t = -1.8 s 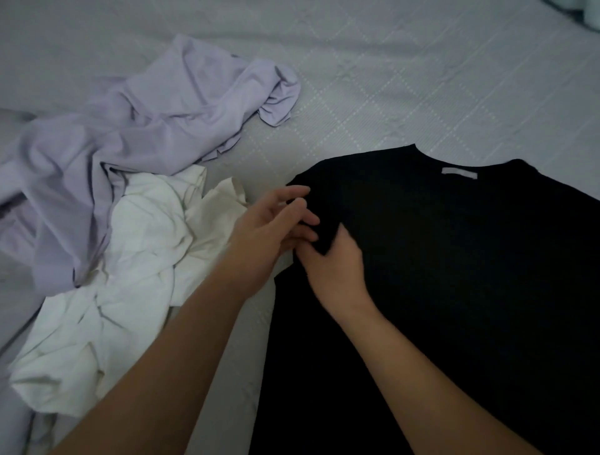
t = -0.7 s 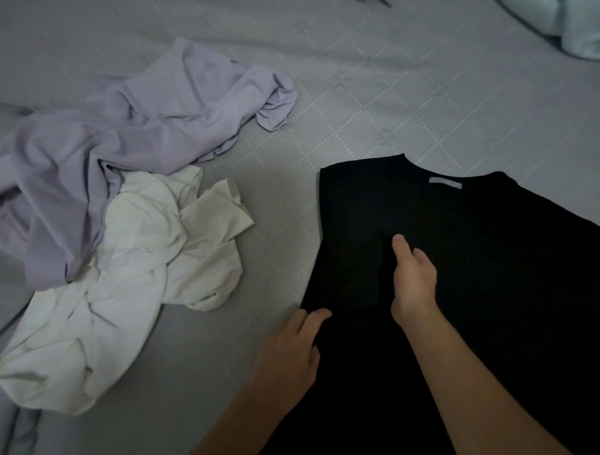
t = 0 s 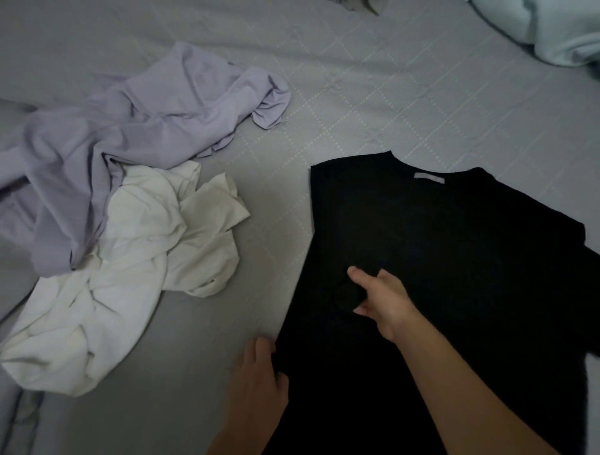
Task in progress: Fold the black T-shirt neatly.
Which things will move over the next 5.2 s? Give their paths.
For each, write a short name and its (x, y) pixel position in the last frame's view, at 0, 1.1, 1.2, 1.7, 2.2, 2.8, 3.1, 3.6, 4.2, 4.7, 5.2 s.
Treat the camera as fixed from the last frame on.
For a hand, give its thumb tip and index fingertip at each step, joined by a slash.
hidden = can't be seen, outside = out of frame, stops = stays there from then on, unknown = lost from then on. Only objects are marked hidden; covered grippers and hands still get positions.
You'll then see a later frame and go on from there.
black T-shirt: (441, 338) (434, 372) (432, 373) (431, 381) (424, 393) (433, 380) (439, 393) (443, 390) (444, 388) (446, 383) (463, 374)
left hand: (283, 371)/(277, 358) outside outside outside outside outside outside outside outside (343, 443)/(353, 417) (398, 284)/(392, 271)
right hand: (344, 267)/(366, 271) (351, 303)/(353, 317) (337, 320)/(341, 340) (314, 370)/(314, 375) (346, 332)/(343, 339) (379, 320)/(377, 320) (300, 375)/(313, 393) (332, 381)/(325, 369) (360, 448)/(366, 450) (507, 410)/(528, 375) outside

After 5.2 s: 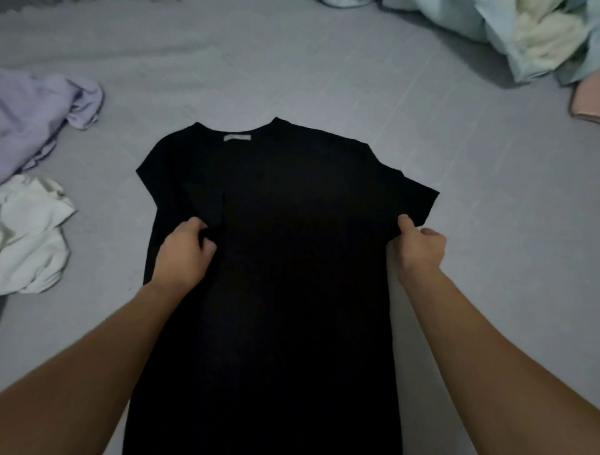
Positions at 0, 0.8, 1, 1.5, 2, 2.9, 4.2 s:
black T-shirt: (272, 300) (266, 293) (270, 294) (264, 297) (262, 303) (248, 313) (237, 314)
left hand: (207, 237)/(205, 227) (340, 196)/(318, 187) (329, 196)/(307, 174) (294, 158)/(293, 163) (292, 195)/(280, 190) (329, 291)/(316, 295) outside
right hand: (401, 213)/(405, 228) (369, 261)/(373, 244) (355, 296)/(361, 276) (355, 414)/(360, 371) outside outside outside

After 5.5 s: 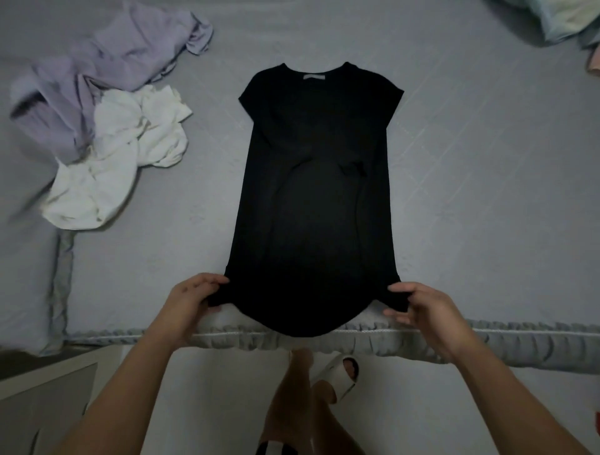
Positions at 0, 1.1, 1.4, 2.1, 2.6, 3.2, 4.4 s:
black T-shirt: (317, 192) (317, 163) (317, 161) (318, 157) (319, 154) (319, 159) (316, 187)
left hand: (216, 289)/(228, 281) (237, 185)/(245, 190) (245, 174)/(251, 179) (247, 166)/(249, 169) (245, 154)/(250, 160) (263, 85)/(256, 88) (233, 191)/(227, 195)
right hand: (408, 300)/(389, 289) (392, 203)/(390, 207) (398, 200)/(394, 202) (395, 173)/(388, 168) (390, 160)/(385, 158) (380, 87)/(380, 86) (395, 191)/(397, 199)

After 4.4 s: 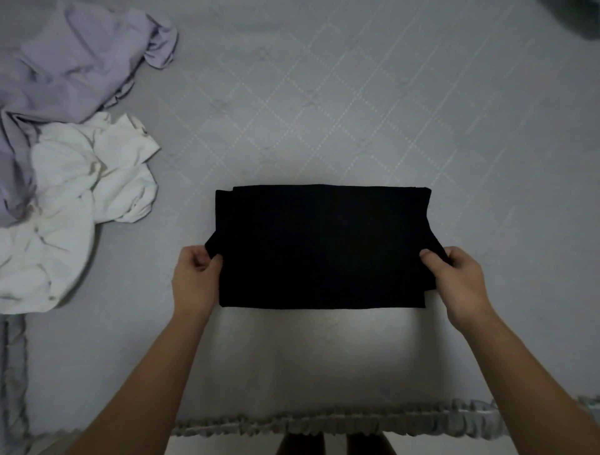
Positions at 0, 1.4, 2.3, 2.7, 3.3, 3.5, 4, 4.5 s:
black T-shirt: (323, 246) (322, 257) (329, 268) (338, 292) (340, 250) (338, 248) (343, 258) (346, 264)
left hand: (218, 254)/(211, 259) (246, 245)/(218, 237) (255, 343)/(244, 351) (295, 377)/(298, 361) (277, 214)/(293, 241) (284, 234)/(284, 256) (303, 234)/(278, 213) (299, 234)/(300, 222)
right hand: (424, 249)/(426, 258) (414, 273)/(426, 280) (356, 321)/(361, 323) (383, 369)/(379, 356) (397, 213)/(387, 232) (380, 249)/(389, 255) (387, 240)/(400, 238) (399, 244)/(398, 255)

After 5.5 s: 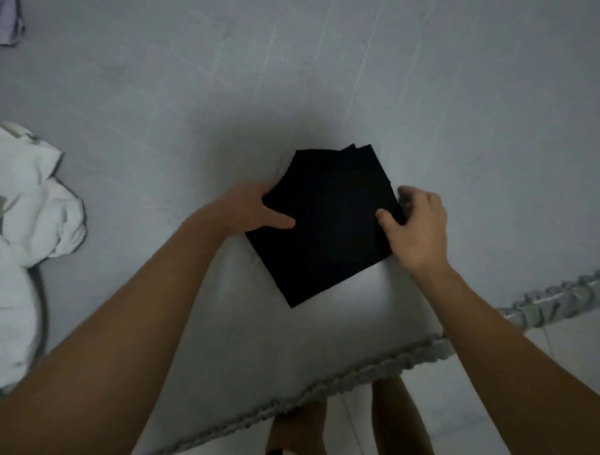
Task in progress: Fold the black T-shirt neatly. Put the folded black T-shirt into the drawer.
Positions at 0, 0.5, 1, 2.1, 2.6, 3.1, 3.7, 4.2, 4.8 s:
black T-shirt: (323, 218) (512, 414) hidden hidden hidden hidden hidden hidden hidden
left hand: (301, 227)/(293, 197) (395, 390)/(394, 292) unknown
right hand: (380, 210)/(401, 189) (586, 362)/(565, 318) unknown

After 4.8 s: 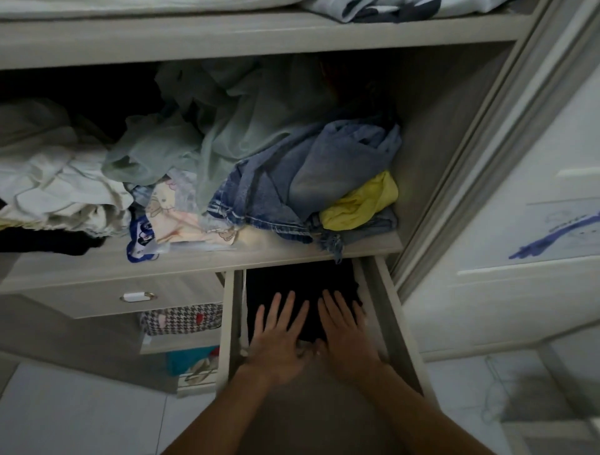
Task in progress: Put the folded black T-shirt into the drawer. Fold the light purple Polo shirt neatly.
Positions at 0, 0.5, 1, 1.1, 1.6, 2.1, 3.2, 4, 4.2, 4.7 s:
black T-shirt: (302, 296) (299, 315) hidden hidden hidden hidden hidden hidden hidden hidden
left hand: (313, 343)/(305, 299) (347, 352)/(355, 346) outside unknown
right hand: (319, 334)/(323, 294) (451, 415)/(445, 385) unknown

